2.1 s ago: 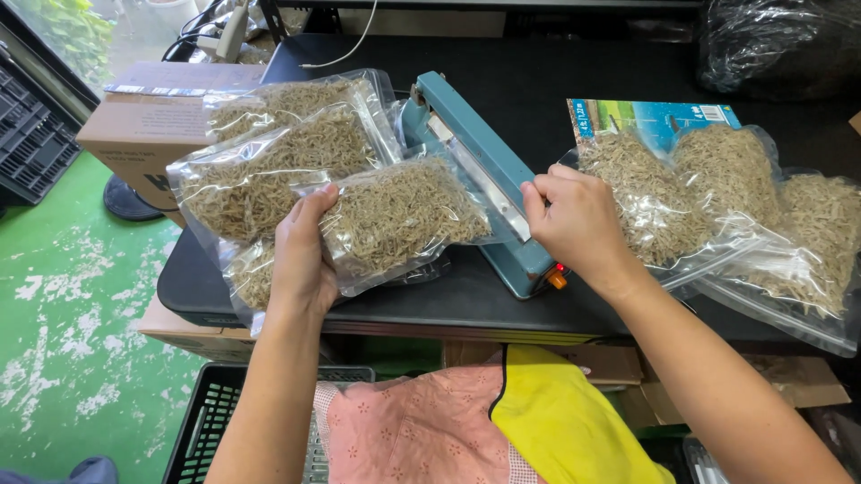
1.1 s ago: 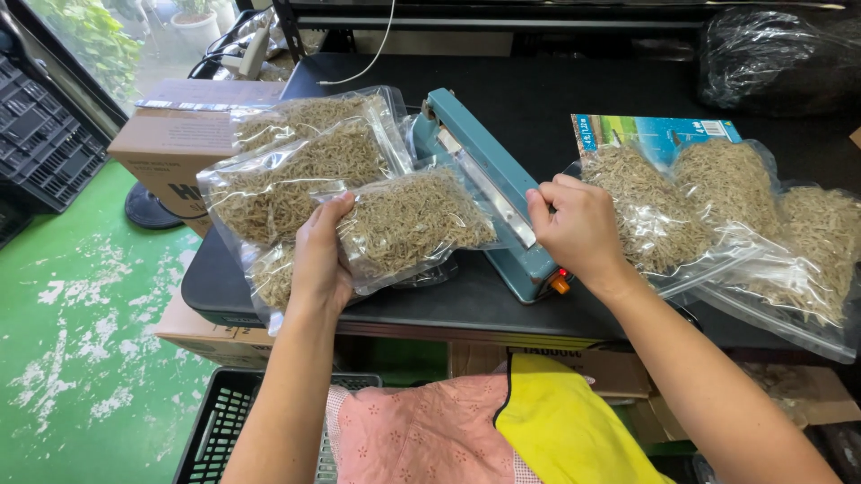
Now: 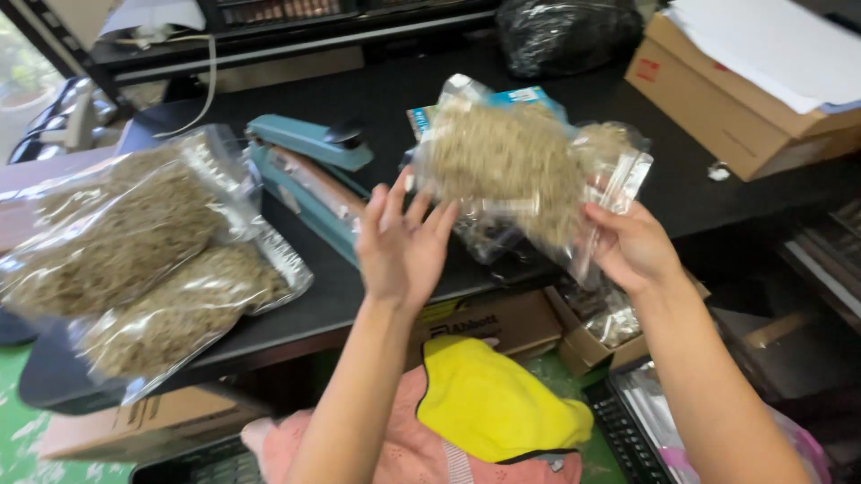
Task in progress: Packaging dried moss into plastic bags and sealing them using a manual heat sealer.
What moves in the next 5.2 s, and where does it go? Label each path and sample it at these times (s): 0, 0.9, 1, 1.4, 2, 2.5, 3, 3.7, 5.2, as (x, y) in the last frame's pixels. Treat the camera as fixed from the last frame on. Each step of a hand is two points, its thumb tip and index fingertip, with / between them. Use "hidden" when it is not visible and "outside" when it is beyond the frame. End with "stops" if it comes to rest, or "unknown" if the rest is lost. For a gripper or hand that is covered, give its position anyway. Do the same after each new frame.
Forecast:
clear bag of dried moss: (514, 167) (603, 142) (592, 131) (583, 136) stops
clear bag of dried moss: (121, 235) (121, 235) (121, 235) (121, 235) (121, 235) (181, 240) (483, 410) (489, 409) (503, 363)
clear bag of dried moss: (487, 226) (537, 157) (534, 158) (539, 175) stops
yellow cloth with gray backing: (495, 401) (495, 401) (495, 401) (495, 401) (495, 401) (495, 401) (495, 401) (495, 401) (543, 408)
left hand: (385, 188)/(412, 168) (560, 217)/(555, 159) (553, 215)/(548, 160) (539, 224)/(533, 194) (195, 335)/(185, 323) (155, 419)/(106, 413) (443, 396)/(452, 393) (490, 366)/(486, 366) (484, 342)/(486, 354)
right hand: (587, 208)/(584, 183) (650, 177)/(659, 180) (645, 162)/(653, 164) (630, 169)/(680, 145) (272, 222)/(283, 207) (264, 190)/(277, 200) (506, 367)/(509, 372) (497, 384)/(510, 378) (660, 387)/(653, 373)

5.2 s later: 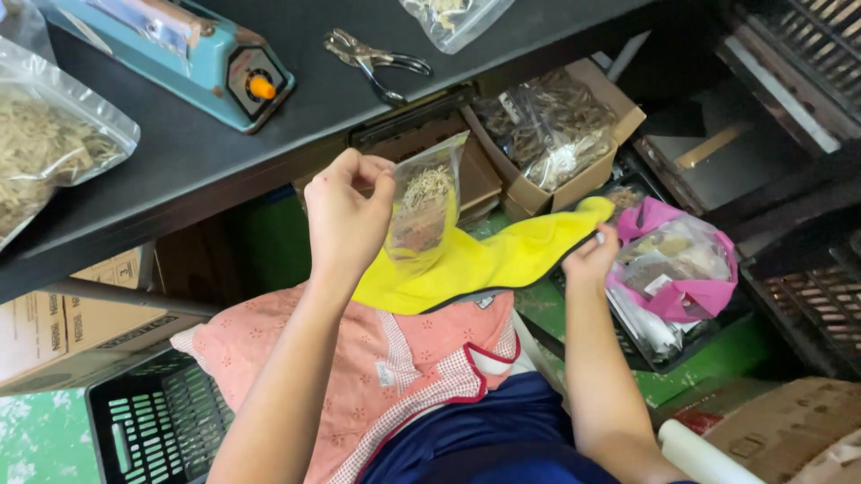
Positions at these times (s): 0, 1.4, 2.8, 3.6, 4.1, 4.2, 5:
clear bag of dried moss: (422, 208) (386, 249) (388, 245) (380, 249) (372, 231) (372, 237) (396, 227)
yellow cloth with gray backing: (487, 261) (432, 257) (433, 271) (429, 250) (431, 255) (428, 258) (435, 265)
left hand: (383, 177)/(386, 190) (371, 208)/(371, 200) (376, 145)/(378, 146) (389, 210)/(389, 198) (353, 199)/(351, 194) (370, 202)/(367, 197) (339, 202)/(337, 202)
right hand: (598, 220)/(593, 209) (382, 204)/(375, 176) (413, 290)/(381, 278) (386, 204)/(384, 155) (419, 199)/(390, 157) (409, 206)/(372, 158) (463, 187)/(410, 190)

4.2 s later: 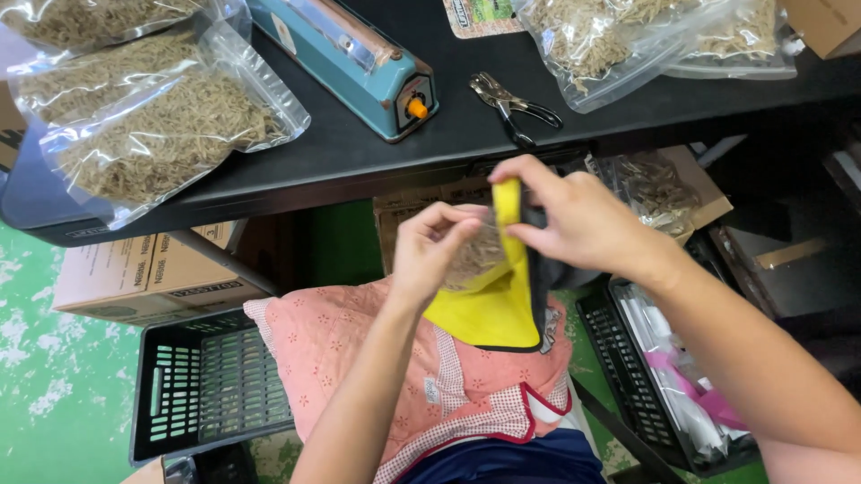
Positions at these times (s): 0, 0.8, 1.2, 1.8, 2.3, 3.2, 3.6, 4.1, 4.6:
clear bag of dried moss: (471, 253) (489, 250) (489, 257) (495, 252) (487, 246) (481, 301) (485, 309) (478, 305) (484, 292)
yellow cloth with gray backing: (509, 285) (511, 294) (514, 295) (544, 294) (496, 289) stops
left hand: (479, 221)/(477, 216) (446, 215)/(444, 215) (447, 218)/(446, 218) (447, 220)/(446, 223) (480, 271)/(463, 207) (503, 237)/(462, 252) (512, 326)/(519, 289) (490, 357)/(495, 312) (515, 337)/(517, 287)
right hand: (517, 232)/(498, 183) (568, 227)/(522, 218) (580, 232)/(524, 210) (641, 256)/(613, 177) (528, 227)/(528, 219) (539, 294)/(536, 292) (541, 302)/(539, 300) (436, 303)/(439, 292) (444, 294)/(451, 290)

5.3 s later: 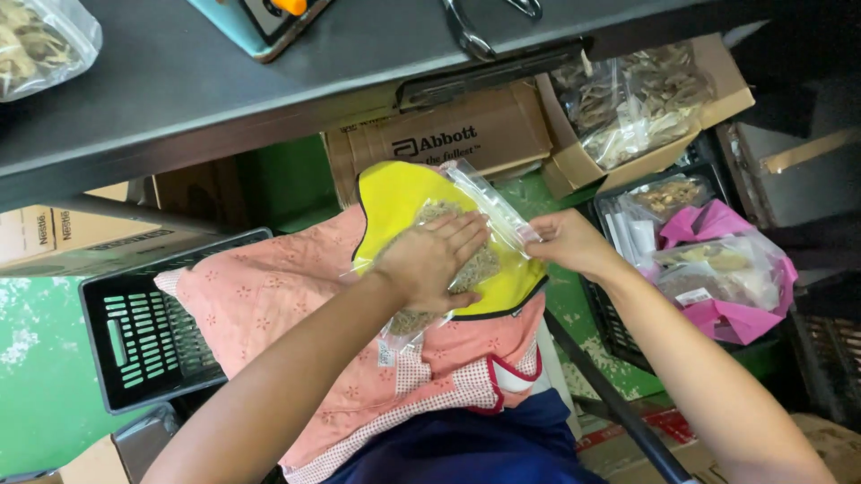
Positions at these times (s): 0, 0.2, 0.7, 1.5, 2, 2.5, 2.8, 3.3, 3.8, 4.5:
clear bag of dried moss: (441, 262) (442, 261) (446, 261) (449, 261) (447, 261) (357, 258) (113, 120) outside outside outside
teal manual heat sealer: (262, 19) (262, 19) (262, 19) (262, 19) (262, 19) (262, 19) (262, 19) outside outside outside
left hand: (478, 303)/(485, 232) (478, 302)/(486, 232) (477, 301)/(487, 232) (477, 296)/(486, 226) (476, 298)/(483, 228) (281, 272)/(298, 229) outside outside outside outside
right hand: (520, 253)/(517, 242) (515, 247)/(518, 242) (495, 227)/(505, 227) (450, 186)/(461, 185) (441, 183)/(445, 177) (315, 141)/(319, 156) outside outside outside outside

